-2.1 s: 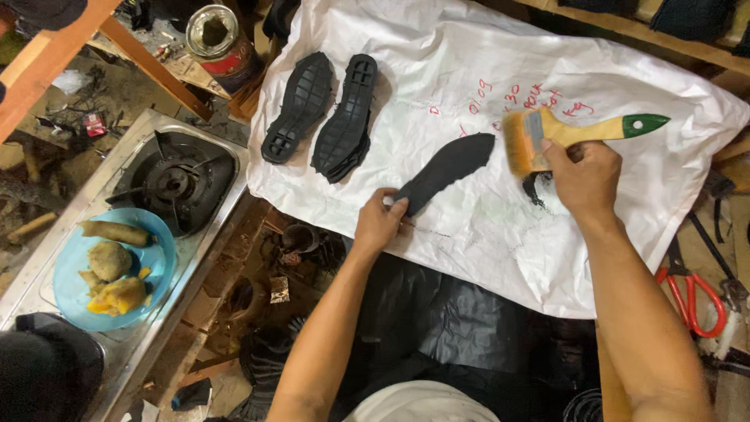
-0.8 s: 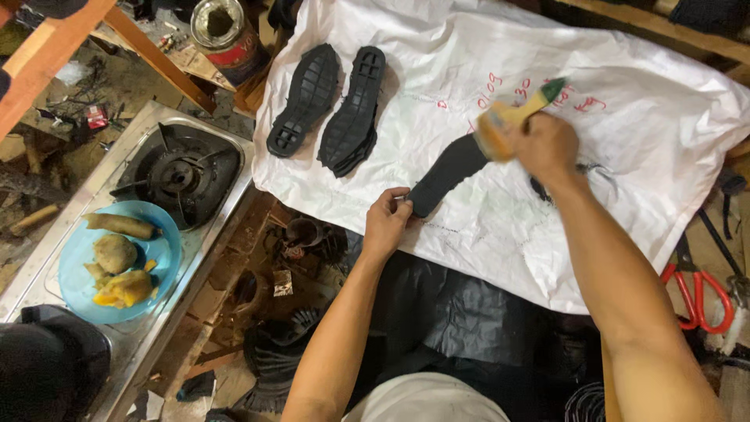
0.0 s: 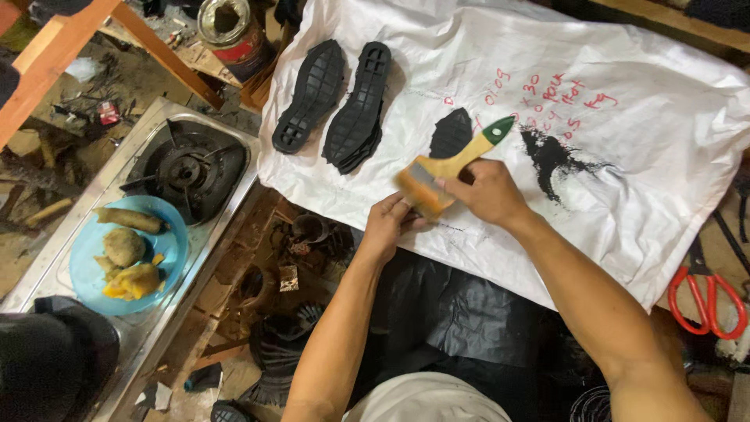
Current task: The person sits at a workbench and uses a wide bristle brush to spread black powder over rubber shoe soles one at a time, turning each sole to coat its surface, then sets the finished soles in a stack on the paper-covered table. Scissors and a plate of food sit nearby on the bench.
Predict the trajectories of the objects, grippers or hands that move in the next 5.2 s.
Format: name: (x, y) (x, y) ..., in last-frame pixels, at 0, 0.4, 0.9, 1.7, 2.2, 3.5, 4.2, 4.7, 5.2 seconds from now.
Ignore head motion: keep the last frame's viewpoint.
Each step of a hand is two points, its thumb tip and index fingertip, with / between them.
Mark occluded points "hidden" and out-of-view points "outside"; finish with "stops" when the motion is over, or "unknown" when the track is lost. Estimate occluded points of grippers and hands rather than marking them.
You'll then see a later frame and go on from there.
wide paintbrush with green-tipped wooden handle: (451, 168) (464, 148) (452, 158) (487, 118) (526, 121) (514, 137) (497, 151) (512, 144) (455, 169)
black rubber shoe sole: (443, 155) (437, 172) (443, 147) (437, 182) (307, 86) (308, 98) stops
black rubber shoe sole: (359, 104) (359, 104) (359, 104) (359, 104) (359, 104) (363, 118) (439, 183) (436, 176) (437, 169)
left hand: (407, 199)/(418, 193) (404, 205)/(416, 196) (406, 209)/(413, 194) (398, 214)/(396, 198) (287, 123)/(280, 102) (384, 62)/(383, 48) (392, 208)/(388, 195) (392, 212)/(387, 197) (399, 214)/(395, 196)
right hand: (446, 176)/(452, 173) (448, 164)/(465, 169) (443, 169)/(450, 165) (479, 134)/(493, 135) (510, 131)/(523, 138) (505, 147)/(516, 146) (481, 163)/(487, 156) (504, 154)/(515, 144) (452, 184)/(453, 175)

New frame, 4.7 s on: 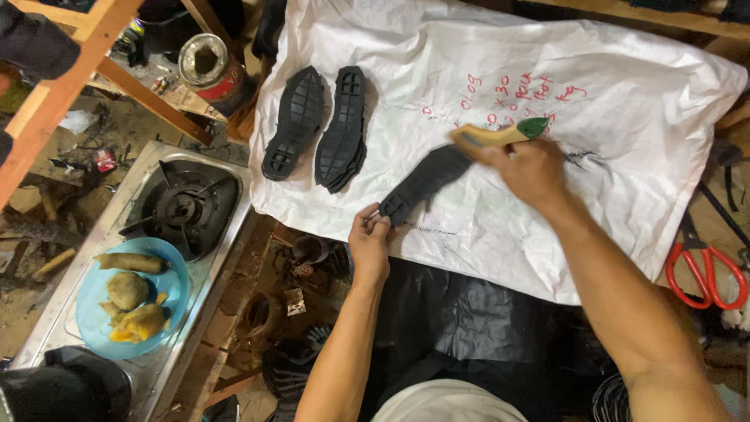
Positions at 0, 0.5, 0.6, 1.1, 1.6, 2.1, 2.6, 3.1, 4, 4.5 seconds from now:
wide paintbrush with green-tipped wooden handle: (492, 138) (441, 169) (427, 204) (427, 201) (440, 153) (443, 162) (450, 144) (468, 122) (561, 130) (481, 140)
black rubber shoe sole: (427, 179) (426, 172) (431, 169) (432, 169) (425, 177) (436, 157) (432, 170) (431, 173) (451, 183) (442, 189)
left hand: (387, 219)/(381, 206) (394, 220)/(389, 203) (395, 220)/(390, 203) (398, 220)/(390, 202) (399, 221)/(390, 201) (398, 215)/(394, 198) (405, 213)/(394, 198) (403, 217)/(393, 202) (404, 205)/(394, 194) (404, 210)/(400, 198)
right hand: (487, 149)/(495, 138) (440, 184)/(440, 175) (438, 199)/(435, 191) (446, 198)/(438, 188) (427, 180)/(435, 175) (428, 181)/(436, 178) (440, 160)/(456, 166) (469, 126)/(487, 125) (535, 139)/(544, 136) (459, 157)/(475, 164)

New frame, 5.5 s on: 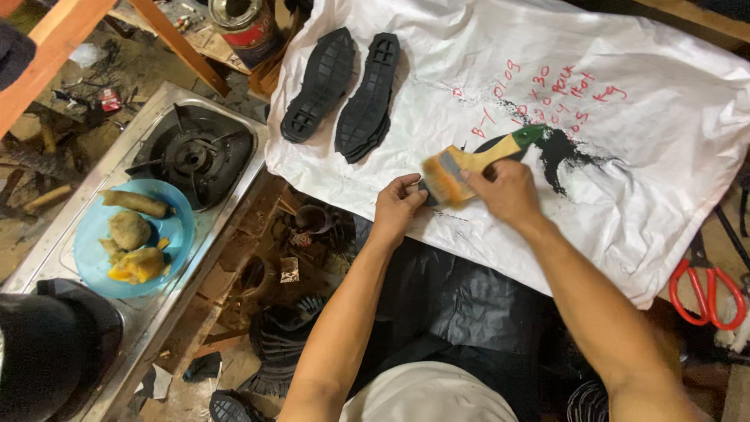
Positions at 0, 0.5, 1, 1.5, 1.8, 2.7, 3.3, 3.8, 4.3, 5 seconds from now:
wide paintbrush with green-tipped wooden handle: (476, 162) (560, 123) (597, 128) (482, 142) (522, 112) (551, 123) (581, 152) (580, 175) (662, 207) (472, 176)
black rubber shoe sole: (469, 172) (474, 172) (469, 151) (451, 166) (455, 162) (323, 78) (314, 87) stops
left hand: (422, 192)/(421, 179) (429, 198)/(425, 176) (431, 171)/(430, 164) (417, 192)/(428, 185) (418, 191)/(427, 184) (292, 114)/(279, 105) (413, 191)/(419, 157) (423, 216)/(433, 206) (424, 247)/(434, 234) (417, 248)/(426, 238)
right hand: (471, 170)/(483, 172) (541, 135)/(557, 136) (565, 136)/(570, 135) (466, 157)/(477, 160) (508, 121)/(522, 122) (536, 132)/(549, 143) (554, 155)/(560, 157) (558, 184)/(560, 183) (630, 209)/(631, 205) (456, 185)/(470, 193)

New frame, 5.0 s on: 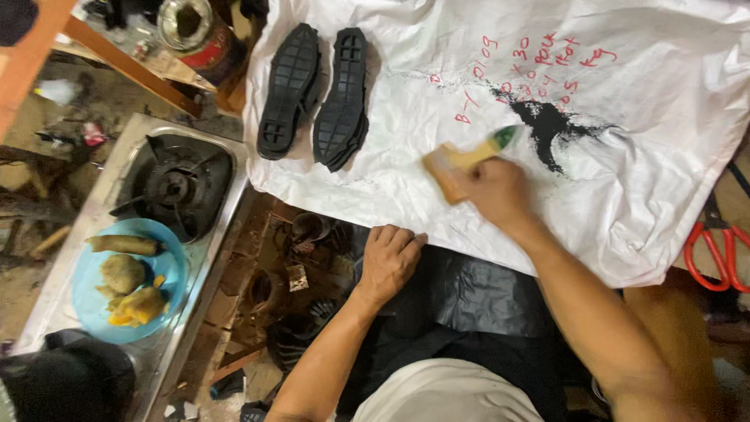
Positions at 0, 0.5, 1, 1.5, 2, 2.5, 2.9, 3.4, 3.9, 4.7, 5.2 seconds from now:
wide paintbrush with green-tipped wooden handle: (465, 162) (555, 151) (489, 83) (512, 133) (569, 116) (521, 84) (456, 123) (525, 88) (524, 97) (490, 134) (485, 149)
black rubber shoe sole: (341, 98) (341, 98) (341, 98) (341, 98) (341, 98) (341, 98) (346, 109) (290, 142) (363, 147) (456, 166) (463, 154)
left hand: (418, 247)/(425, 235) (419, 246)/(426, 233) (421, 247)/(428, 236) (423, 247)/(432, 236) (373, 151)/(374, 135) (373, 59)/(363, 13) (359, 44)/(350, 21) (239, 107)/(225, 96) (316, 144)/(309, 141) (413, 197)/(412, 183) (413, 195)/(409, 181)
right hand: (450, 174)/(466, 180) (525, 163)/(534, 160) (470, 83)/(486, 77) (503, 142)/(515, 141) (541, 119)/(547, 113) (497, 81)/(508, 82) (462, 124)/(473, 124) (500, 106)/(511, 107) (513, 107)/(528, 102) (485, 138)/(495, 127) (475, 171)/(475, 162)

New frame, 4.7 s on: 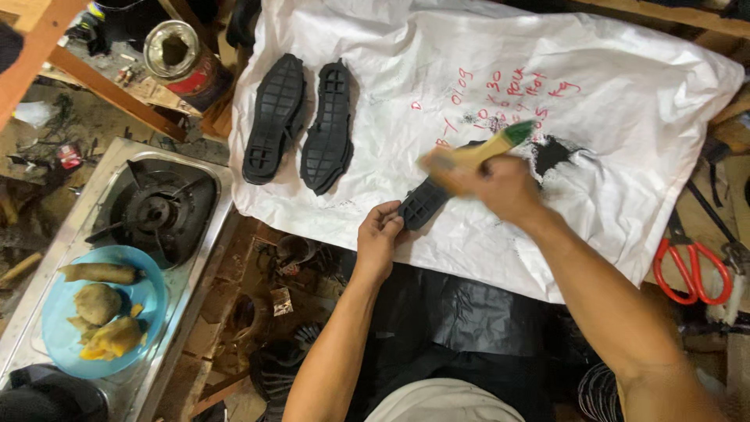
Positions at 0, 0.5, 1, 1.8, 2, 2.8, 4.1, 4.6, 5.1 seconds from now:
wide paintbrush with green-tipped wooden handle: (472, 158) (468, 173) (455, 184) (521, 110) (445, 184) (456, 200) (513, 111) (580, 119) (512, 150)
black rubber shoe sole: (441, 188) (446, 176) (445, 171) (449, 176) (448, 169) (447, 171) (446, 176) (465, 166) (455, 197)
left hand: (400, 219)/(399, 205) (400, 217)/(396, 203) (403, 217)/(395, 204) (405, 217)/(396, 203) (405, 218)/(399, 204) (406, 218)/(397, 201) (407, 221)/(398, 205) (428, 191)/(425, 170) (405, 212)/(401, 199)
right hand: (468, 162)/(477, 152) (459, 194)/(459, 185) (458, 194)/(464, 182) (499, 124)/(513, 124) (450, 192)/(450, 180) (446, 209)/(452, 194) (495, 126)/(508, 119) (553, 130)/(560, 128) (492, 163)/(499, 165)

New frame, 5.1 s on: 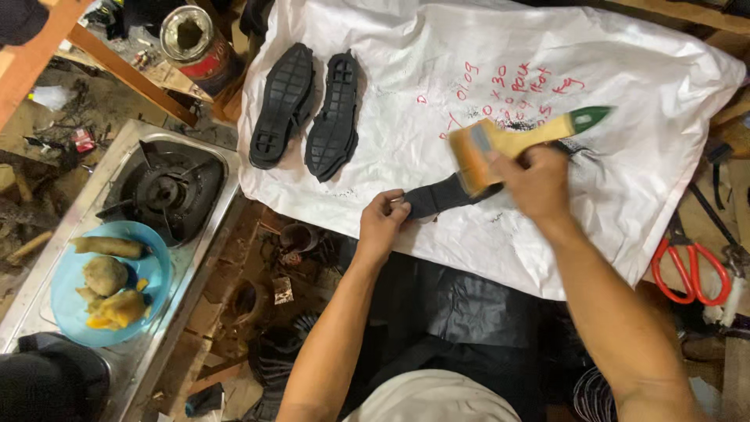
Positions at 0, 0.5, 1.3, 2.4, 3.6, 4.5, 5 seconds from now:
wide paintbrush with green-tipped wooden handle: (513, 143) (441, 165) (514, 105) (443, 164) (522, 116) (510, 135) (481, 146)
black rubber shoe sole: (456, 190) (442, 174) (446, 172) (435, 158) (274, 104) stops
black rubber shoe sole: (333, 116) (333, 116) (333, 116) (333, 116) (333, 116) (344, 98) (421, 181)
left hand: (406, 203)/(403, 191) (401, 204)/(400, 193) (403, 207)/(399, 192) (397, 199)/(406, 191) (252, 135)/(232, 124) (345, 51)/(331, 25) (390, 216)/(388, 200)
right hand: (493, 155)/(500, 158) (433, 173)/(450, 172) (480, 128)/(496, 125) (438, 176)/(450, 171) (504, 126)/(518, 127) (498, 145)/(506, 140) (470, 160)/(474, 154)

